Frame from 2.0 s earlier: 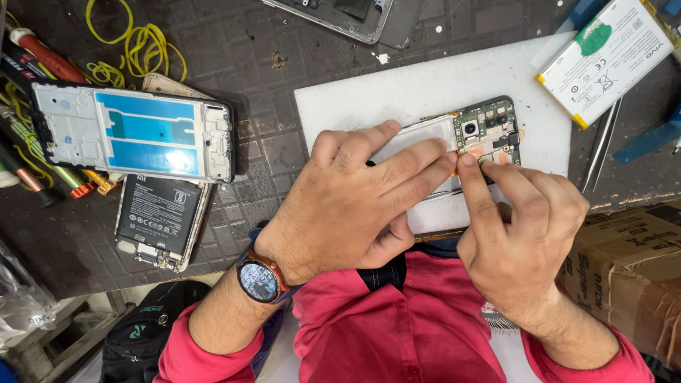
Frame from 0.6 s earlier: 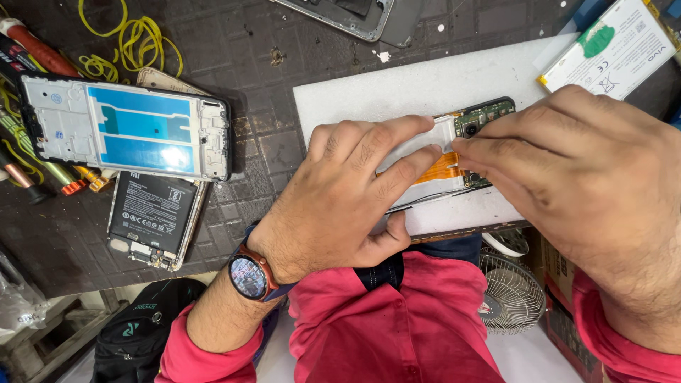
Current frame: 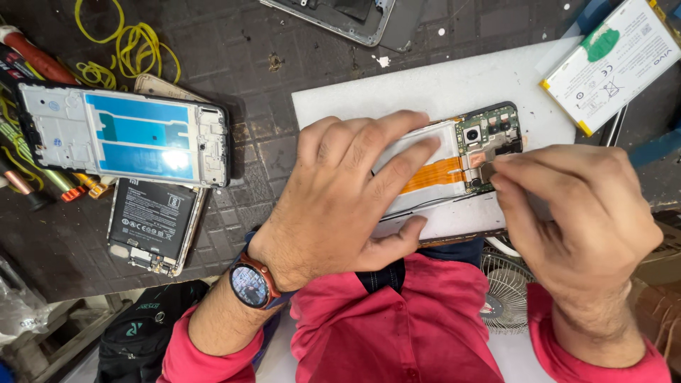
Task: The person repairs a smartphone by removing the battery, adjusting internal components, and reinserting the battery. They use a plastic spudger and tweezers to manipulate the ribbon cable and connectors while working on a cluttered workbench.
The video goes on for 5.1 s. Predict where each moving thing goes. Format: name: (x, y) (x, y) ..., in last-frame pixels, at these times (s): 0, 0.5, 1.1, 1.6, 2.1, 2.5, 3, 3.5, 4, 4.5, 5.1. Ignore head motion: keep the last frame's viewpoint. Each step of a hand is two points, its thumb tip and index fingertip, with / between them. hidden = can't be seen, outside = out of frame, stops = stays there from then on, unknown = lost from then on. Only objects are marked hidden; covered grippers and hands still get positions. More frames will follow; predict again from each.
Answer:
opened smartphone with green circuit board: (438, 162) (444, 170) (429, 163) (426, 164) (425, 164) (425, 162) (425, 160) (424, 161) (423, 166) (418, 162) (421, 171)
metal tweezers: (615, 128) (615, 128) (583, 161) (558, 187) (552, 180) (552, 182) (551, 180) (554, 181) (558, 192) (567, 194) (457, 231)
left hand: (416, 220)/(428, 138) (414, 218)/(434, 139) (399, 212)/(440, 174) (406, 218)/(433, 178) (401, 208)/(433, 173) (402, 209)/(433, 173) (400, 202)/(434, 169) (408, 218)/(436, 167) (410, 234)/(437, 169) (415, 212)/(433, 165) (402, 219)/(436, 174)
right hand: (506, 174)/(518, 162) (613, 159)/(641, 134) (670, 207)/outside (531, 187)/(569, 193) (530, 183)/(573, 193) (533, 188)/(577, 192) (530, 191)/(575, 191) (535, 181)/(577, 192) (522, 191)/(580, 197) (550, 196)/(594, 204) (481, 212)/(456, 183)

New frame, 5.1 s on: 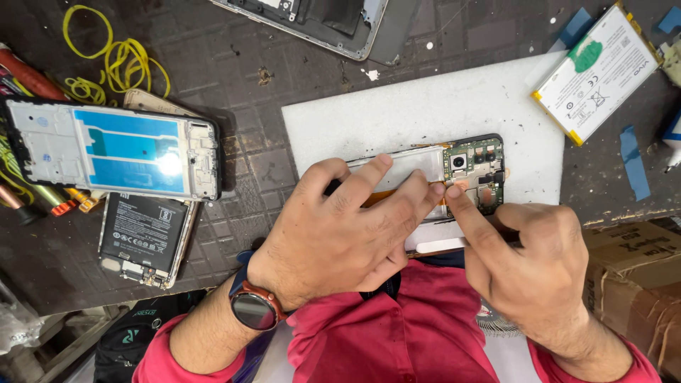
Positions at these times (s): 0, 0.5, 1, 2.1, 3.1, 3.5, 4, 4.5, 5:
opened smartphone with green circuit board: (417, 183) (423, 182) (414, 189) (419, 193) (407, 186) (497, 199) (545, 261) (552, 268) (495, 244)
metal tweezers: (452, 244) (420, 239) (440, 253) (453, 260) (482, 168) (498, 118) stops
left hand: (398, 230)/(431, 187) (394, 228)/(430, 186) (396, 236)/(431, 191) (408, 238)/(425, 168) (409, 222)/(372, 161) (446, 220)/(428, 192) (486, 282)/(487, 248) (501, 279)/(507, 261) (430, 324)/(458, 179)
right hand: (477, 222)/(451, 195) (461, 229)/(453, 187) (470, 242)/(457, 199) (462, 228)/(475, 192) (565, 188)/(579, 151) (556, 237)/(564, 163) (528, 270)/(541, 234) (577, 254)/(573, 214) (521, 245)/(548, 192)

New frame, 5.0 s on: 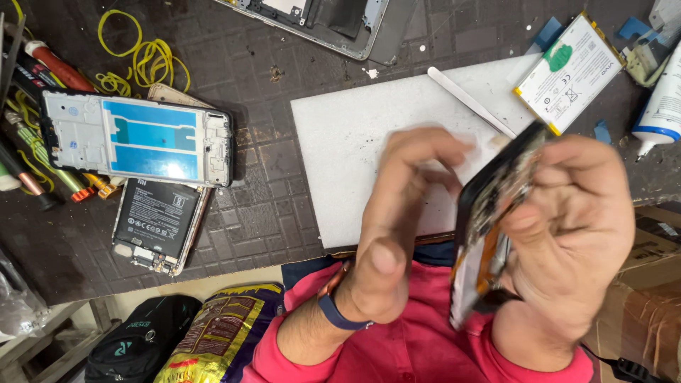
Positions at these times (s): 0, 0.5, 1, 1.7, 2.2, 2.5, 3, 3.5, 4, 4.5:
opened smartphone with green circuit board: (492, 218) (445, 239) (445, 244) (446, 233) (446, 241) (441, 200) (409, 187) (412, 193) (423, 186) (420, 183)
white Vivo battery with green sticker: (569, 74) (569, 74) (569, 74) (569, 74) (569, 74) (569, 74) (569, 74) (597, 85) (456, 222) (435, 230)
left hand: (436, 257)/(456, 150) (411, 276)/(374, 170) (385, 295)/(357, 216) (387, 273)/(359, 211) (314, 271)/(349, 187) (339, 235)/(404, 103) (366, 185)/(440, 122) (364, 184)/(448, 125) (359, 170)/(450, 134) (370, 166)/(452, 151)
right hand: (514, 213)/(536, 171) (468, 278)/(478, 212) (449, 268)/(448, 226) (451, 263)/(447, 219) (452, 321)/(498, 179) (426, 275)/(518, 169) (549, 125)/(667, 63) (589, 107)/(669, 80) (471, 224)/(494, 184) (443, 233)/(454, 196)

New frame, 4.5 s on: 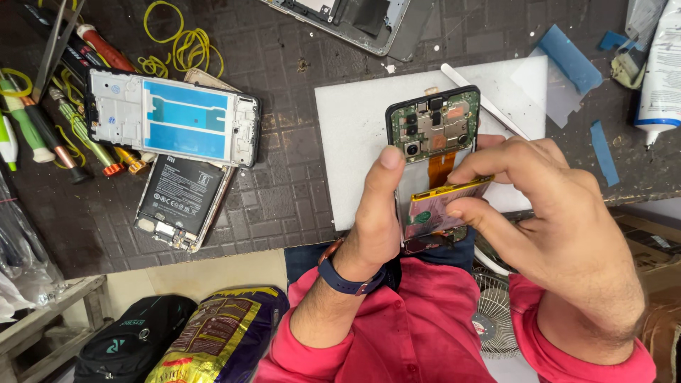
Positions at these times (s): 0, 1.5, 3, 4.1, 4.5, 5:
opened smartphone with green circuit board: (433, 168) (451, 174) (465, 188) (467, 185) (435, 169) (425, 212)
white Vivo battery with green sticker: (447, 207) (450, 198) (454, 200) (445, 204) (440, 188) (447, 217)
left hand: (389, 148)/(462, 143) (447, 184)/(457, 145) (462, 204)/(452, 187) (465, 207)/(451, 187) (435, 200)/(431, 142) (397, 246)/(396, 151)
right hand: (454, 213)/(465, 177) (478, 189)/(512, 138) (479, 187)/(493, 175) (473, 184)/(495, 161) (443, 189)/(490, 158) (439, 254)/(447, 205)

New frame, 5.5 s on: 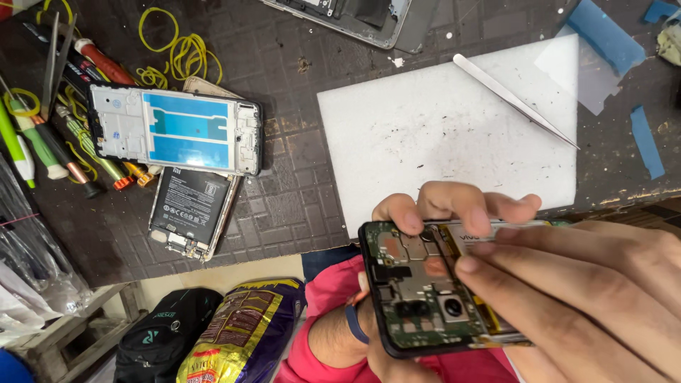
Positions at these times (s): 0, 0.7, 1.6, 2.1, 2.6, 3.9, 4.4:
opened smartphone with green circuit board: (468, 285) (480, 317) (499, 314) (424, 255) (418, 196) (433, 178) (432, 181)
white Vivo battery with green sticker: (500, 279) (524, 302) (538, 299) (458, 267) (432, 218) (433, 218) (442, 210)
left hand: (403, 322)/(416, 220) (378, 316)/(429, 283) (455, 302)/(450, 280) (375, 231)/(374, 192) (334, 198)/(437, 100) (384, 158)/(461, 148) (360, 161)/(462, 107)
right hand: (480, 314)/(467, 271) (478, 342)/(462, 322) (485, 340)/(473, 319) (461, 325)/(508, 242) (432, 301)/(484, 217) (436, 216)/(431, 168) (488, 194)/(519, 154)

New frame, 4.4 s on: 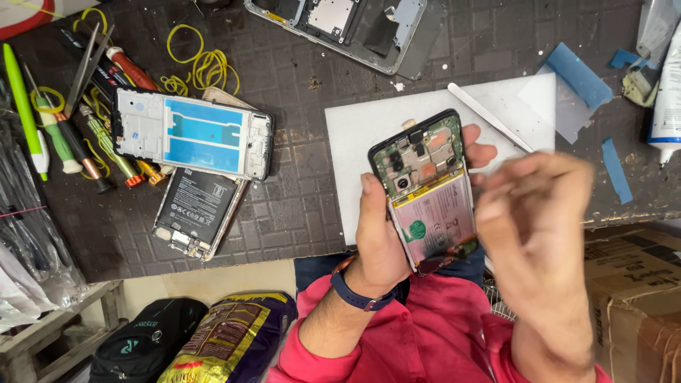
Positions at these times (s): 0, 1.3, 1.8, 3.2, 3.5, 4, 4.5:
opened smartphone with green circuit board: (426, 191) (494, 228) (495, 237) (499, 202) (494, 194) (503, 193) (509, 193)
left hand: (360, 170)/(453, 125) (453, 213)/(471, 197) (454, 217)/(473, 200) (466, 209)/(460, 177) (460, 193)/(454, 168) (461, 196)/(457, 174) (463, 198)/(462, 173)
right hand: (476, 205)/(504, 169) (508, 217)/(502, 193) (512, 219)/(501, 197) (479, 188)/(496, 165) (493, 171)/(498, 159) (509, 178)/(509, 155) (512, 183)/(518, 160)

